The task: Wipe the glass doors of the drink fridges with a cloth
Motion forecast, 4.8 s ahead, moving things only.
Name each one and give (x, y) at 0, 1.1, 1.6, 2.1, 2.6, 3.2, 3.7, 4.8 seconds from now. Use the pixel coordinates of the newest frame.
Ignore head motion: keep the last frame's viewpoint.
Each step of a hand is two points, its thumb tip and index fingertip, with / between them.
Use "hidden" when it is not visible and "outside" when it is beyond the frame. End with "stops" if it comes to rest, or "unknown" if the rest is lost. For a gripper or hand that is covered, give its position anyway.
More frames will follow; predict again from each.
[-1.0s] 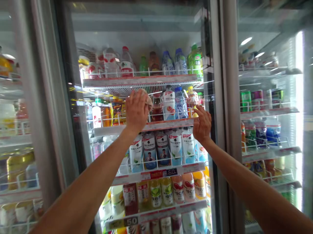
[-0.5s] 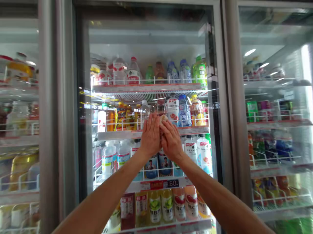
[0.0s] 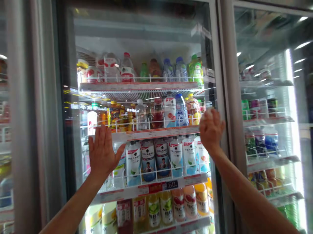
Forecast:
small crumpled off-white cloth: (208, 114) (208, 129) (204, 133) (214, 143) (209, 150) (174, 166) (170, 172) (170, 153)
right hand: (197, 120)/(199, 110) (194, 139)/(198, 127) (191, 143)/(195, 131) (198, 150)/(202, 138) (194, 161)/(199, 149) (177, 181)/(175, 169) (178, 187)/(174, 177) (174, 168)/(172, 158)

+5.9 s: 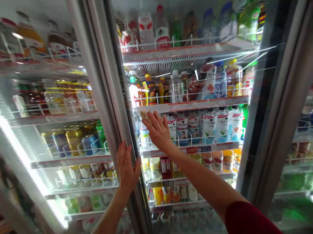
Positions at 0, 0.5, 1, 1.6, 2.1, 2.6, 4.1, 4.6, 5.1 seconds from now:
small crumpled off-white cloth: (145, 116) (186, 121) (216, 127) (227, 149) (256, 142) (210, 120) (194, 64) (139, 60) (157, 50)
left hand: (139, 158)/(132, 146) (159, 156)/(156, 144) (182, 156)/(185, 145) (203, 145)/(207, 134) (201, 146)/(205, 135) (180, 126)/(179, 112) (149, 127)/(141, 114) (131, 133)/(121, 118) (140, 123)/(133, 106)
right hand: (151, 135)/(142, 127) (186, 143)/(181, 134) (218, 143)/(215, 133) (234, 151)/(229, 144) (257, 146)/(259, 137) (223, 126)/(219, 117) (188, 86)/(186, 69) (147, 84)/(136, 70) (162, 77)/(154, 64)

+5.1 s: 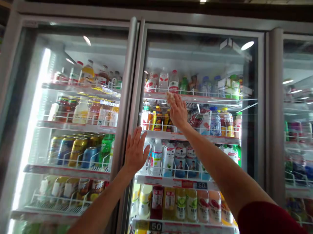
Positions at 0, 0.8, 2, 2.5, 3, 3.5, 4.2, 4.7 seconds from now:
small crumpled off-white cloth: (170, 98) (209, 116) (243, 145) (235, 149) (227, 164) (208, 161) (188, 187) (189, 178)
left hand: (147, 145)/(146, 132) (164, 124)/(160, 112) (167, 145)/(166, 133) (165, 155)/(165, 144) (165, 157)/(165, 146) unknown
right hand: (170, 114)/(166, 105) (216, 125)/(211, 118) (232, 154)/(234, 144) (226, 161)/(228, 150) (221, 176)/(224, 164) (207, 177)/(208, 166) (197, 200)/(191, 190) (196, 187)/(190, 177)

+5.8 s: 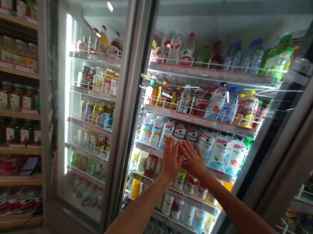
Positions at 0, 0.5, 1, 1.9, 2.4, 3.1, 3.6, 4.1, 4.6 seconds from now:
small crumpled off-white cloth: (169, 139) (135, 144) (141, 119) (164, 104) (195, 97) (252, 134) (269, 109) (237, 83) (185, 60)
left hand: (181, 154)/(180, 142) (146, 150)/(146, 146) (153, 128)/(153, 120) (173, 115)/(175, 106) (202, 114)/(209, 105) (239, 136)/(253, 136) (250, 119)/(265, 116) (232, 101)/(245, 95) (195, 77)/(199, 68)
right hand: (184, 154)/(183, 143) (221, 134)/(226, 124) (223, 134)/(228, 123) (252, 137)/(266, 125) (255, 138)/(268, 126) (259, 139)/(277, 127) (263, 141)/(284, 129) (259, 134)/(275, 121) (254, 109)/(263, 97)

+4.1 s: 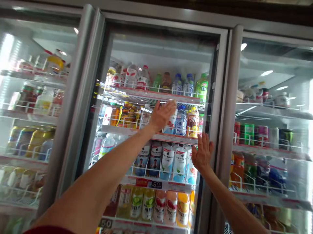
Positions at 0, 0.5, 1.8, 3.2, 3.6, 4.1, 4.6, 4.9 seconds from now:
small crumpled off-white cloth: (172, 105) (128, 87) hidden (100, 140) (95, 160) (100, 144) (134, 137) (161, 180)
left hand: (171, 119)/(178, 114) (139, 100)/(143, 93) unknown
right hand: (194, 144)/(199, 132) (187, 124)/(191, 114) (186, 125)/(192, 115) (184, 136)/(189, 125) (184, 136)/(189, 125) (184, 135)/(188, 125) (184, 148)/(187, 136) (186, 150)/(187, 138)

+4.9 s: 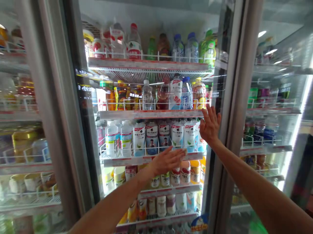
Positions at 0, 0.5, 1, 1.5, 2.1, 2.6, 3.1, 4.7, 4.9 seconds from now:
small crumpled off-white cloth: (181, 152) (193, 120) (195, 78) (213, 61) (180, 83) (160, 104) (145, 117) (86, 132) (145, 158)
left hand: (177, 159)/(183, 155) (187, 132)/(194, 129) (193, 92)/(202, 87) (210, 80)/(219, 76) (179, 104)/(186, 101) (154, 117)/(160, 115) (137, 122)/(143, 119) (101, 148)/(103, 138) (134, 164)/(140, 158)
right hand: (202, 120)/(203, 108) (204, 132)/(206, 120) (229, 116)/(235, 101) (247, 110)/(254, 96) (212, 111)/(215, 96) (188, 104)/(187, 91) (185, 106)/(185, 93) (153, 109)/(153, 101) (159, 120)/(156, 110)

